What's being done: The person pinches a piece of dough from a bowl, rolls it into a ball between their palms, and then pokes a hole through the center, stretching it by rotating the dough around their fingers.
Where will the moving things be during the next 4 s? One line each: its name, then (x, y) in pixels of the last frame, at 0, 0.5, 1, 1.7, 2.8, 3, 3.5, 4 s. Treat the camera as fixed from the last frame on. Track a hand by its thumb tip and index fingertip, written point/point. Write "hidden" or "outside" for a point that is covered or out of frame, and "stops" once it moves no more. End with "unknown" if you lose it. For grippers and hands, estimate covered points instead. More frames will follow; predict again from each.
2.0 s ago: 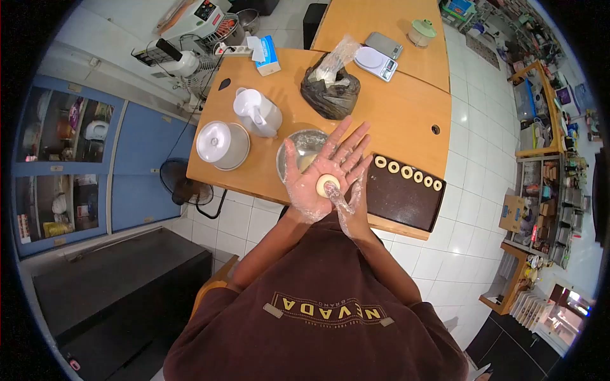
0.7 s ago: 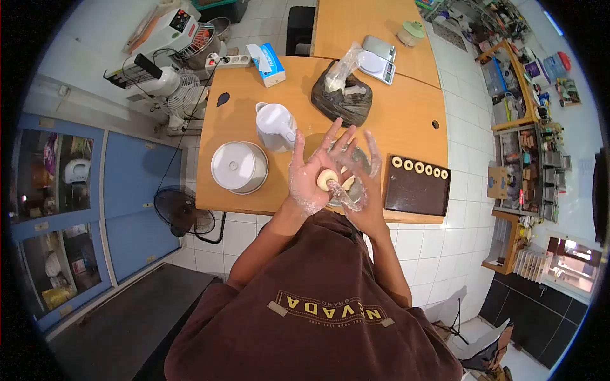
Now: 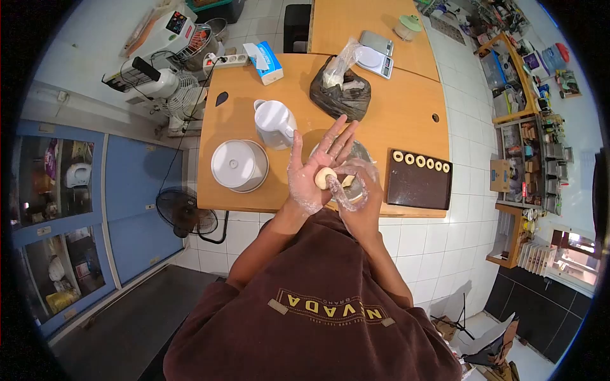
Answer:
small pale dough ring: (325, 178) (333, 182) (336, 184) (329, 180) stops
left hand: (292, 130)/(346, 119) (303, 128)/(361, 123) (309, 132)/(364, 129) unknown
right hand: (331, 182)/(341, 168) (333, 184)/(374, 147) (337, 185)/(380, 147) (327, 184)/(372, 143) (328, 179)/(366, 141) (329, 178)/(368, 140) (330, 179)/(364, 143) (334, 186)/(339, 171)

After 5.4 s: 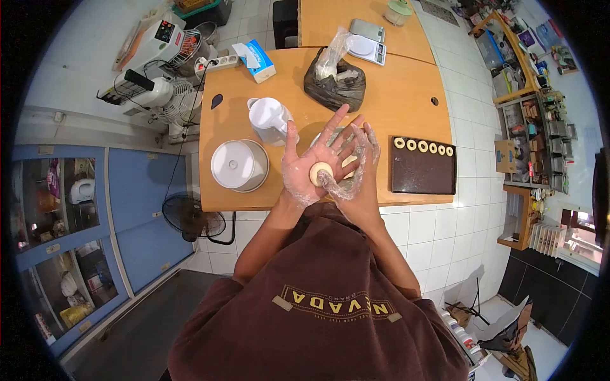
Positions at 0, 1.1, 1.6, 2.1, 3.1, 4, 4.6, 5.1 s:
left hand: (284, 119)/(345, 108) (274, 116)/(337, 101) (272, 119)/(335, 103) (270, 121)/(333, 102) stops
right hand: (321, 176)/(358, 129) (323, 168)/(353, 125) (321, 173)/(351, 128) (320, 173)/(349, 130) (317, 173)/(345, 131) stops

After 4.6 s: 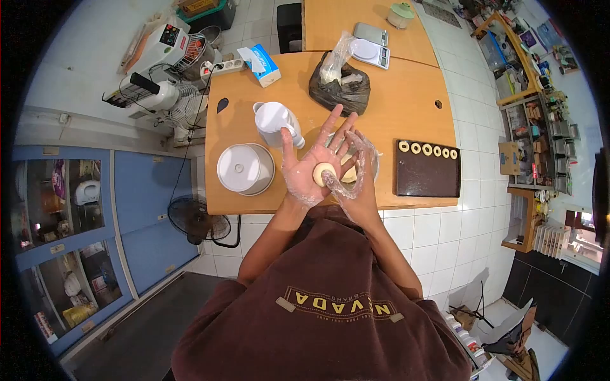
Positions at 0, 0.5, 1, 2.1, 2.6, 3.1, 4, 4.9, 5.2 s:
small pale dough ring: (324, 174) (325, 175) (326, 175) (326, 174) (324, 173) (326, 173) (336, 172) (382, 173) (397, 173)
left hand: (276, 128)/(338, 108) (276, 128)/(339, 108) (278, 127)/(341, 109) (290, 122)/(342, 114) (287, 124)/(343, 114) (288, 124)/(346, 115) (296, 124)/(350, 114) (349, 121)/(393, 116) (363, 121)/(406, 116)
right hand: (324, 176)/(350, 136) (325, 177)/(349, 136) (328, 177)/(347, 140) (331, 181)/(335, 163) (328, 179)/(344, 150) (328, 178)/(357, 135) (339, 177)/(346, 148) (381, 175)/(388, 158) (398, 175)/(402, 159)

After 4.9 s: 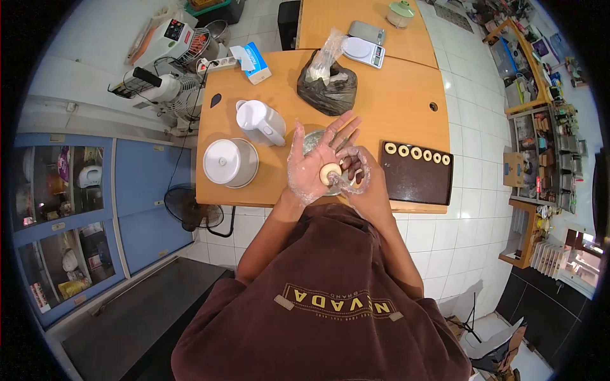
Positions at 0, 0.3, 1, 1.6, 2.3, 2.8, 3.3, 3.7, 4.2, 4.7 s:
small pale dough ring: (331, 174) (348, 174) (400, 163) (435, 166) (451, 166) (448, 169) (447, 173) (450, 176) (447, 180) (450, 173)
left hand: (294, 121)/(349, 115) (309, 121)/(364, 115) (389, 138)/(397, 133) (430, 173)/(428, 157) (447, 173)/(445, 159) (446, 173)/(449, 159) (444, 176)/(445, 163) (448, 181)/(451, 169) (443, 176)/(446, 168) (447, 179)/(451, 165)
right hand: (331, 177)/(340, 159) (349, 177)/(356, 160) (399, 167)/(403, 150) (434, 173)/(439, 157) (451, 172)/(457, 151) (446, 174)/(454, 153) stops

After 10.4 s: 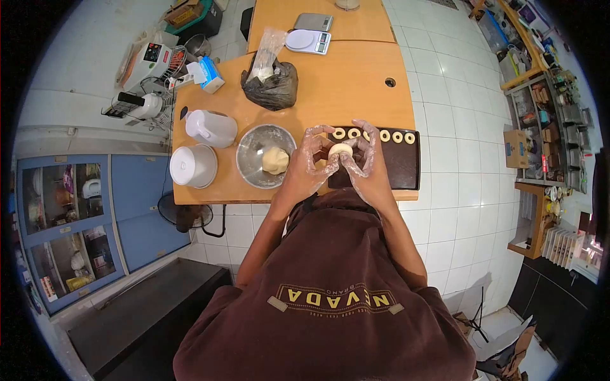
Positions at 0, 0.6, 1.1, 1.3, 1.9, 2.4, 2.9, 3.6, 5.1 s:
small pale dough ring: (340, 150) (342, 145) (343, 147) (343, 146) (342, 150) (344, 147) (343, 151) (342, 149) (270, 149)
left hand: (337, 161)/(331, 129) (339, 153)/(335, 126) (340, 150)/(331, 122) (339, 154)/(334, 129) (339, 153)/(340, 130) (342, 158)/(341, 140) (339, 155)/(340, 135) (338, 157)/(337, 142) (265, 156)/(264, 134)
right hand: (341, 155)/(355, 124) (342, 150)/(356, 120) (343, 152)/(356, 122) (343, 150)/(358, 119) (341, 156)/(352, 125) (344, 153)/(358, 122) (341, 157)/(349, 128) (343, 154)/(355, 124) (269, 154)/(281, 121)

